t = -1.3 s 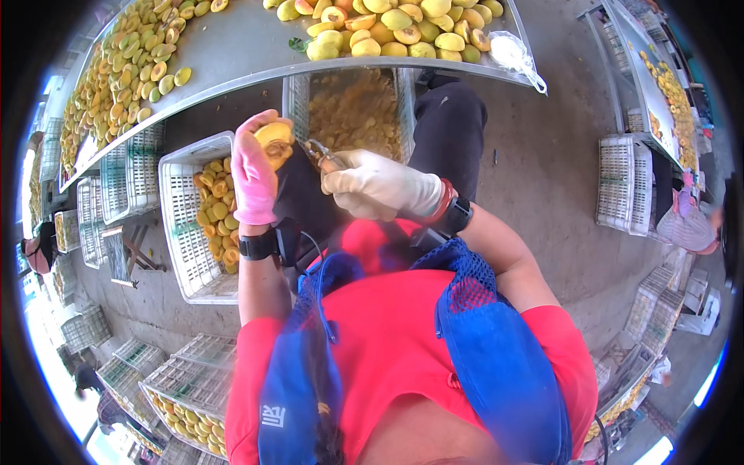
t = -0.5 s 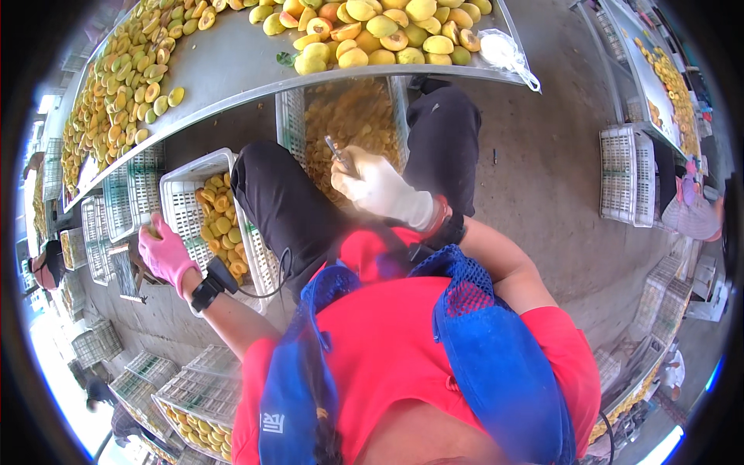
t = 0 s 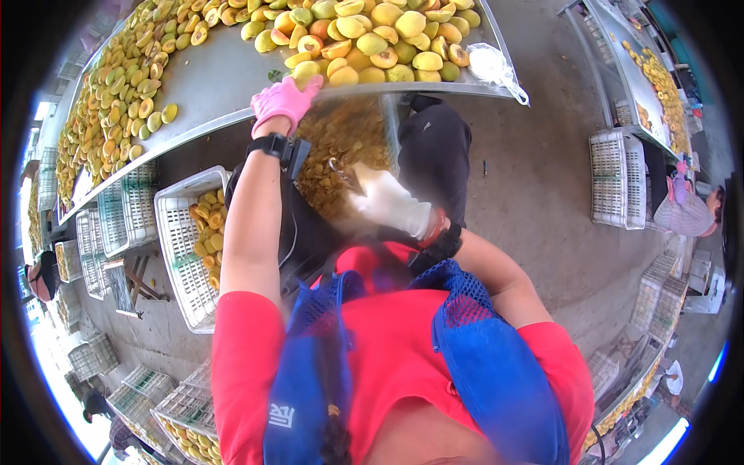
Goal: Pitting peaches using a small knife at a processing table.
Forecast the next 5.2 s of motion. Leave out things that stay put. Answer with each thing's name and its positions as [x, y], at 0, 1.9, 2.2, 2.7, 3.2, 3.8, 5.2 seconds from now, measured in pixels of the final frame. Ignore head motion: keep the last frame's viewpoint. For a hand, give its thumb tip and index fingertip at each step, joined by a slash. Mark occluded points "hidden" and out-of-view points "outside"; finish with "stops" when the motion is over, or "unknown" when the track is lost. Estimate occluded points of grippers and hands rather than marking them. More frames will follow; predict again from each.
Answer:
small pitting knife: [344, 174] [339, 199] [331, 211] [336, 184] [345, 184] [336, 174] [338, 186]
yellow-green peach half: [307, 79] [328, 187] [322, 191] hidden hidden hidden hidden
yellow-green peach half: [307, 67] [307, 67] [307, 67] [307, 67] [307, 67] [279, 144] [323, 172]
left hand: [318, 85]/[289, 86] [282, 142]/[348, 158] [285, 147]/[351, 165] [201, 156]/[182, 156] [318, 81]/[306, 54] [240, 128]/[282, 114] [305, 174]/[313, 141]
right hand: [348, 194]/[354, 183] [333, 218]/[338, 218] [338, 243]/[339, 240] [339, 204]/[345, 197] [348, 203]/[356, 193] [333, 195]/[342, 187] [331, 210]/[339, 210]

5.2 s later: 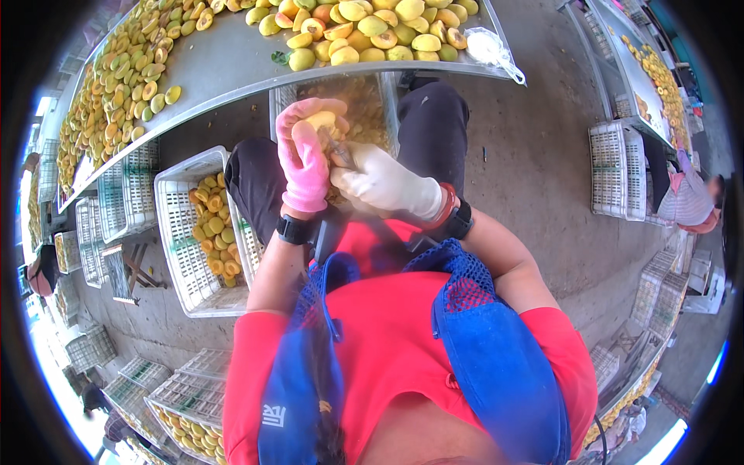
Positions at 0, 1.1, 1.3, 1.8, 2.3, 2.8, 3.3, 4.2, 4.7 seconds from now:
small pitting knife: [337, 151] [331, 164] [328, 166] [333, 159] [350, 150] [351, 119] [361, 115] [343, 143] [339, 148]
yellow-green peach half: [322, 124] [318, 138] [221, 147] hidden hidden hidden hidden hidden hidden
greenish peach half: [301, 59] [301, 59] [301, 59] [301, 59] [300, 50] [292, 99] [322, 126] [316, 131] [314, 131]
green leaf: [279, 57] [279, 57] [279, 57] [279, 57] [295, 69] [316, 86] hidden hidden hidden
left hand: [305, 130]/[314, 105] [296, 121]/[327, 113] [190, 143]/[212, 122] [262, 81]/[239, 76] [312, 62]/[289, 53] [302, 128]/[290, 83] [331, 144]/[315, 97] [284, 121]/[316, 100] [292, 131]/[312, 100]
right hand: [330, 174]/[337, 175] [334, 198]/[339, 190] [333, 200]/[339, 192] [330, 183]/[336, 184] [347, 170]/[353, 177] [339, 140]/[341, 140] [344, 134]/[348, 124] [337, 161]/[341, 152] [328, 167]/[332, 156]

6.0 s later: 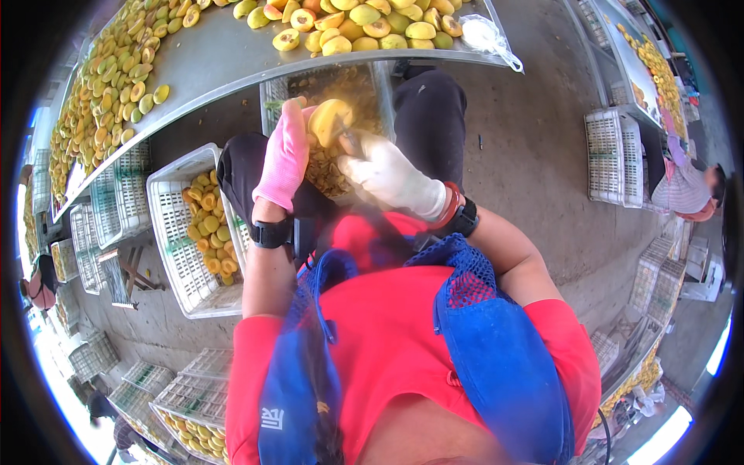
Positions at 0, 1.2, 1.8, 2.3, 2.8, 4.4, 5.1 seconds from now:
small pitting knife: [348, 141] [341, 158] [341, 165] [344, 174] [342, 174] [349, 188] [336, 144]
greenish peach half: [329, 121] [331, 132] [335, 144] [337, 151] [339, 149] [349, 165] [203, 180]
left hand: [284, 102]/[315, 103] [289, 105]/[339, 112] [281, 107]/[348, 126] [294, 115]/[356, 136] [303, 112]/[356, 136] [332, 129]/[353, 157] [159, 181]/[198, 151]
right hand: [342, 161]/[342, 157] [335, 184]/[326, 177] [338, 187]/[336, 188] [340, 197]/[342, 189] [343, 195]/[347, 192] [347, 210]/[324, 198] [338, 170]/[340, 167]

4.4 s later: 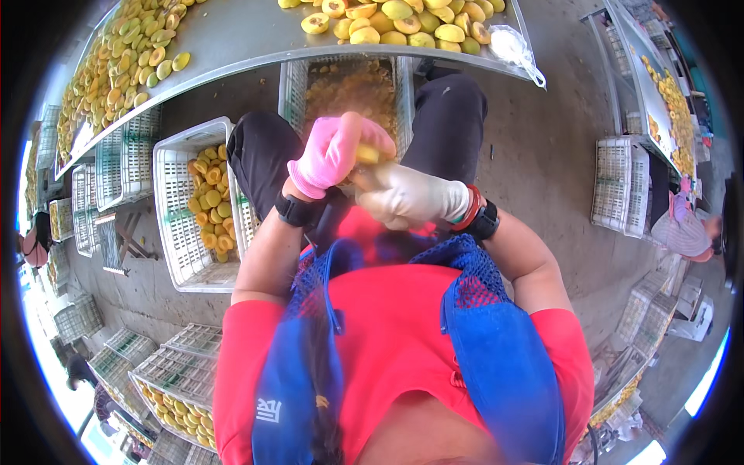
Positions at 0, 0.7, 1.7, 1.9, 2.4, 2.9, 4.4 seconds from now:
small pitting knife: [362, 177] [353, 131] [363, 128] [379, 90] [389, 87] [365, 111] [351, 132]
greenish peach half: [365, 153] [212, 152] hidden hidden hidden hidden hidden
yellow peach half: [315, 23] [315, 23] [321, 25] [319, 27] [370, 85] [343, 86] [356, 101]
left hand: [353, 115]/[369, 146] [168, 147]/[211, 122] [323, 35]/[307, 25] [324, 34]/[319, 25] [345, 69]/[361, 64] [292, 59]/[342, 59] [307, 69]/[362, 87]
right hand: [357, 198]/[334, 184] [351, 158]/[353, 155] [361, 152]/[360, 151] [363, 119]/[371, 109] [369, 93]/[386, 78] [360, 127]/[370, 120] [345, 156]/[344, 157]

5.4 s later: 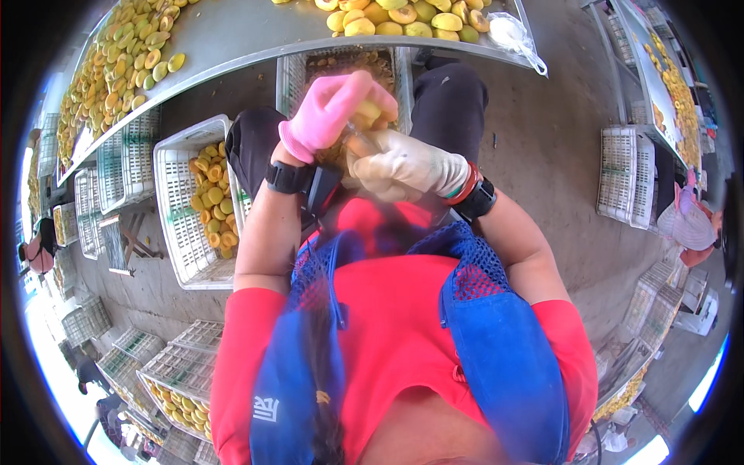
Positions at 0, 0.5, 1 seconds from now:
small pitting knife: [358, 141] [349, 124] [346, 132]
yellow peach half: [365, 113] [250, 107] hidden
left hand: [366, 75]/[382, 106] [210, 86]/[260, 77] [228, 83]/[221, 83]
right hand: [357, 175]/[365, 170] [342, 155]/[345, 152] [348, 151]/[353, 145]

